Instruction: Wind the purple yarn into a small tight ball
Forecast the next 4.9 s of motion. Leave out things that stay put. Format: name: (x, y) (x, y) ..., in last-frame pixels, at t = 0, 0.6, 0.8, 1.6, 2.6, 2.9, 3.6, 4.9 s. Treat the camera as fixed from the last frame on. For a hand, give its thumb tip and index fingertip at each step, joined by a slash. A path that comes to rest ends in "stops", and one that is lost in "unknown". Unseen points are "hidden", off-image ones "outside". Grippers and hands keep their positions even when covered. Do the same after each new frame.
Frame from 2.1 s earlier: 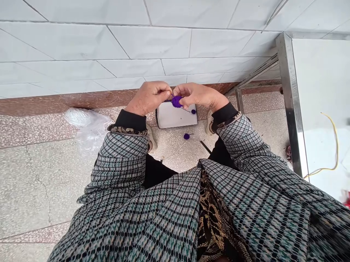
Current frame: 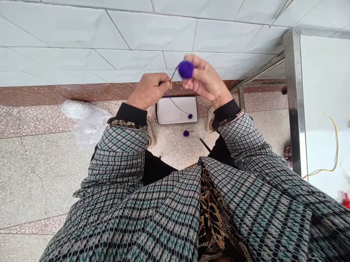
large purple yarn ball: (185, 70) (180, 98) (183, 84) (183, 72) (183, 75) (178, 86) (176, 93) (180, 71)
left hand: (170, 86)/(168, 92) (174, 95)/(173, 99) (169, 87)/(168, 93) unknown
right hand: (179, 72)/(183, 63) (182, 101)/(179, 94) (179, 87)/(181, 76) (176, 77)/(181, 69) (182, 81)/(183, 73) (176, 91)/(178, 80) (174, 96)/(175, 86) (176, 76)/(181, 67)

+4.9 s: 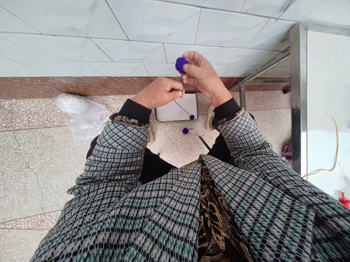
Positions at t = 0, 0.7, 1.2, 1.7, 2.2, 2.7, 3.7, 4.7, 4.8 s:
large purple yarn ball: (182, 65) (184, 68) (185, 65) (178, 92) (182, 90) (185, 59) (178, 93) (188, 56) (184, 67)
left hand: (180, 94)/(178, 98) (180, 94)/(178, 99) (172, 83)/(168, 88) (170, 83)/(167, 88) (177, 93)/(176, 97) (180, 94)/(177, 100) (171, 81)/(167, 86) (179, 91)/(176, 97) (180, 95)/(178, 100)
right hand: (177, 70)/(182, 61) (179, 72)/(185, 64) (176, 71)/(182, 61) (181, 96)/(175, 84) (182, 94)/(178, 84) (177, 60)/(187, 57) (177, 96)/(175, 87) (183, 61)/(190, 53) (180, 72)/(187, 63)

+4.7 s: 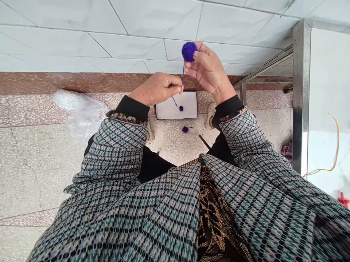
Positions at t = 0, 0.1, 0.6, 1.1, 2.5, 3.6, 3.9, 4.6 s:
large purple yarn ball: (189, 52) (184, 64) (188, 52) (179, 83) (200, 39) (190, 97) (223, 77) (189, 72)
left hand: (179, 89)/(176, 95) (181, 92)/(178, 97) (175, 84)/(174, 91) (172, 79)/(168, 84) (182, 89)/(176, 94) (178, 88)/(169, 93) (143, 47)/(126, 67) unknown
right hand: (184, 57)/(191, 49) (181, 69)/(188, 60) (183, 57)/(186, 46) (178, 88)/(174, 79) (196, 39)/(201, 35) (187, 100)/(187, 93) (217, 80)/(207, 66) (184, 68)/(184, 68)

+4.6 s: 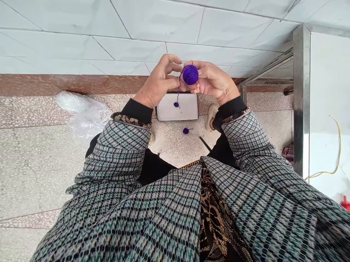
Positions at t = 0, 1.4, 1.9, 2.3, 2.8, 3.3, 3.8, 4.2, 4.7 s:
large purple yarn ball: (190, 75) (184, 88) (201, 42) (191, 97) (195, 53) (185, 96) (183, 71) (208, 42) (194, 60)
right hand: (185, 71)/(185, 71) (183, 88)/(186, 74) (196, 48)/(203, 38) (185, 98)/(188, 87) (171, 84)/(180, 78) (184, 101)/(179, 95) (175, 74)/(185, 69) (204, 41)/(208, 40) (186, 50)/(195, 50)

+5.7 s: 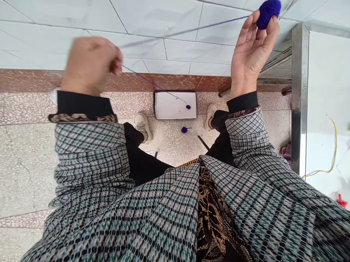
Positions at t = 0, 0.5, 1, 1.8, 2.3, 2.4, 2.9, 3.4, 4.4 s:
large purple yarn ball: (269, 13) (235, 24) (193, 51) (186, 61) (228, 33) (201, 51) (195, 54) (191, 58) (191, 93)
right hand: (231, 3)/(224, 22) (222, 15)/(217, 25) (188, 46)/(194, 43) (181, 43)/(189, 56) (230, 29)/(232, 33) (202, 37)/(207, 47) (192, 57)/(197, 53) (184, 63)/(188, 55) (189, 96)/(188, 85)

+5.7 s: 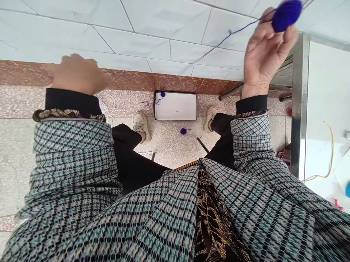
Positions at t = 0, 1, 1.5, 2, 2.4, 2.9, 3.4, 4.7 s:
large purple yarn ball: (287, 15) (290, 17) (188, 67) (241, 26) (185, 65) (195, 58) (189, 58) (261, 29)
left hand: (143, 74)/(144, 73) (145, 97)/(140, 101) (170, 79)/(176, 68) (166, 90)/(162, 93) (179, 76)/(183, 61) (184, 90)/(183, 95) (172, 83)/(171, 88) (179, 90)/(167, 95)
right hand: (285, 16)/(295, 13) (221, 25)/(214, 44) (179, 55)/(183, 58) (184, 37)/(186, 50) (181, 65)/(183, 56) (186, 61)/(195, 55) (183, 64)/(187, 54) (262, 36)/(260, 12)

